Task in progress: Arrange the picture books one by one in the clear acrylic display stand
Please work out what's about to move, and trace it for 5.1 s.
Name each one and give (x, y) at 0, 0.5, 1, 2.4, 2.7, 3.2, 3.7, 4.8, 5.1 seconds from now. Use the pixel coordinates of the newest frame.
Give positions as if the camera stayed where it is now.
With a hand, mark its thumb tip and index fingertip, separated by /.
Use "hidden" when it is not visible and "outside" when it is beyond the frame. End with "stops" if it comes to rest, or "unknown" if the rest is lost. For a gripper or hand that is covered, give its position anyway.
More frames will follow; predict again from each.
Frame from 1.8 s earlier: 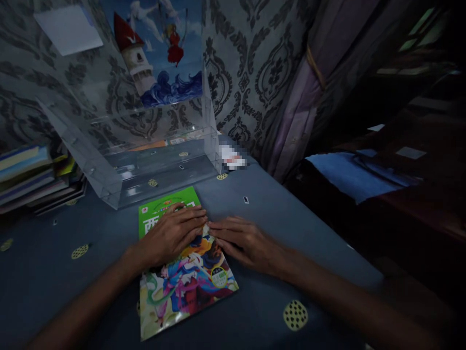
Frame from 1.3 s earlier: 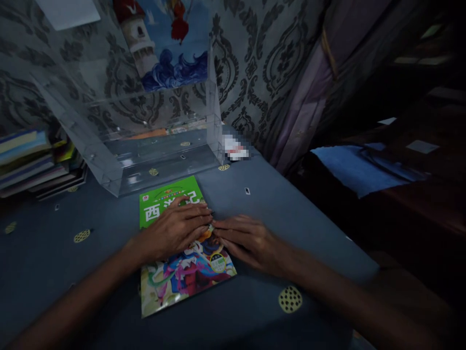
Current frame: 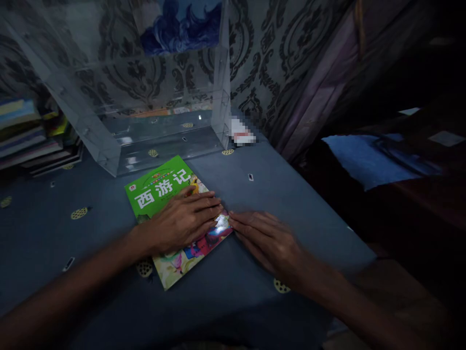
left hand: (216, 223)/(226, 211) (219, 233)/(234, 222) (215, 248)/(227, 239) (195, 284)/(202, 263) (180, 299)/(194, 275) (151, 319)/(174, 293) (141, 310)/(162, 287) (124, 212)/(135, 199) (122, 205)/(131, 191)
right hand: (240, 235)/(222, 223) (237, 242)/(220, 231) (236, 248)/(219, 237) (217, 268)/(195, 255) (210, 276)/(188, 265) (193, 292)/(170, 279) (180, 292)/(159, 284) (137, 243)/(129, 232) (131, 219)/(123, 208)

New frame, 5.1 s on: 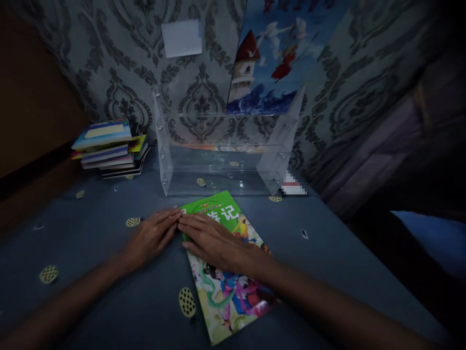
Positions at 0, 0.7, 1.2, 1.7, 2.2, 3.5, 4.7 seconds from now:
green Journey to the West picture book: (224, 254) (224, 254) (224, 254) (238, 270) (290, 243) (248, 273) (251, 275)
left hand: (175, 227)/(186, 215) (177, 229)/(187, 214) (192, 219)/(192, 206) (213, 226)/(211, 214) (252, 181)/(239, 164) (206, 234)/(210, 223) (203, 233)/(211, 223)
right hand: (182, 244)/(175, 229) (220, 214)/(215, 198) (233, 229)/(230, 206) (245, 227)/(239, 207) (299, 179)/(279, 173) (241, 274)/(220, 256) (249, 229)/(244, 207)

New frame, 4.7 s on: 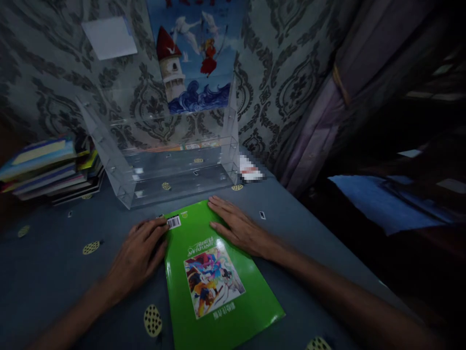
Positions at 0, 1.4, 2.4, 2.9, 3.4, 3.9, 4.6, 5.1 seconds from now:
left hand: (164, 241)/(173, 228) (216, 222)/(226, 210) (223, 240)/(234, 227) (227, 256)/(241, 239) (236, 270)/(246, 254) (247, 299)/(260, 279) outside/(271, 336) outside
right hand: (209, 224)/(205, 203) (229, 232)/(216, 215) (243, 252)/(226, 233) (251, 264)/(233, 247) (264, 278)/(243, 260) (280, 305)/(255, 282) (285, 336)/(258, 304) (280, 341)/(257, 302)

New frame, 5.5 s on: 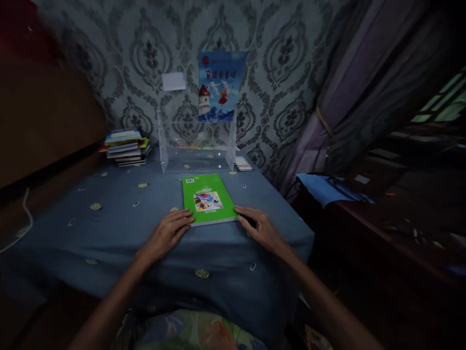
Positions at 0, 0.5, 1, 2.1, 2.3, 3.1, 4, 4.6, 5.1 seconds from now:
left hand: (189, 225)/(196, 219) (185, 223)/(192, 219) (183, 224)/(192, 218) (199, 225)/(204, 217) (188, 205)/(193, 202) (192, 183)/(197, 179) stops
right hand: (238, 217)/(231, 210) (238, 219)/(230, 214) (237, 220)/(229, 217) (237, 219)/(229, 216) (239, 215)/(231, 214) (216, 180)/(212, 176) (217, 181)/(212, 177) stops

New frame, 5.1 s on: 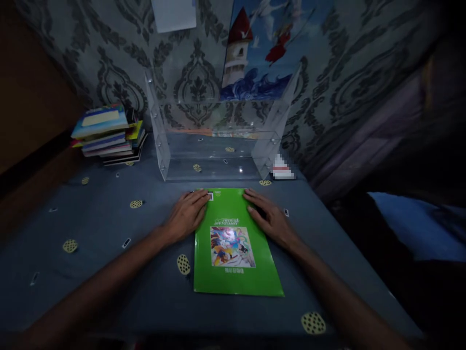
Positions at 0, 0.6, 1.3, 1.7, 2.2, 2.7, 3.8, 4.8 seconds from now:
left hand: (204, 207)/(213, 197) (216, 206)/(228, 198) (239, 205)/(251, 197) (246, 211)/(255, 199) (250, 215)/(257, 204) (253, 225)/(260, 214) (261, 290)/(274, 272) (197, 320)/(213, 297)
right hand: (248, 208)/(240, 196) (254, 202)/(244, 192) (257, 201)/(251, 186) (262, 216)/(251, 203) (260, 229)/(249, 212) (262, 246)/(253, 223) (284, 308)/(276, 282) (270, 329)/(251, 303)

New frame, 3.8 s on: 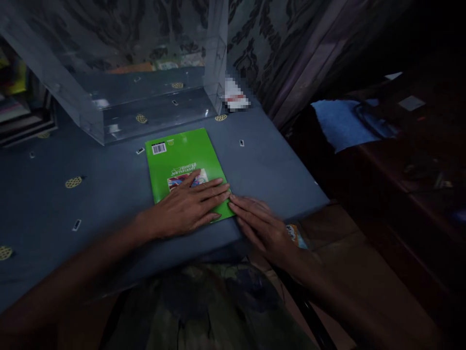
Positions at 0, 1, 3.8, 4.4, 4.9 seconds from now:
green Journey to the West picture book: (186, 177) (186, 177) (186, 200) (173, 115) (175, 113)
left hand: (220, 214)/(232, 196) (170, 257)/(180, 235) (127, 250)/(133, 206) (105, 100)/(136, 108) (99, 83)/(134, 88)
right hand: (240, 220)/(228, 203) (229, 238)/(208, 227) (232, 230)/(212, 189) (212, 77)/(197, 98) (211, 83)/(198, 101)

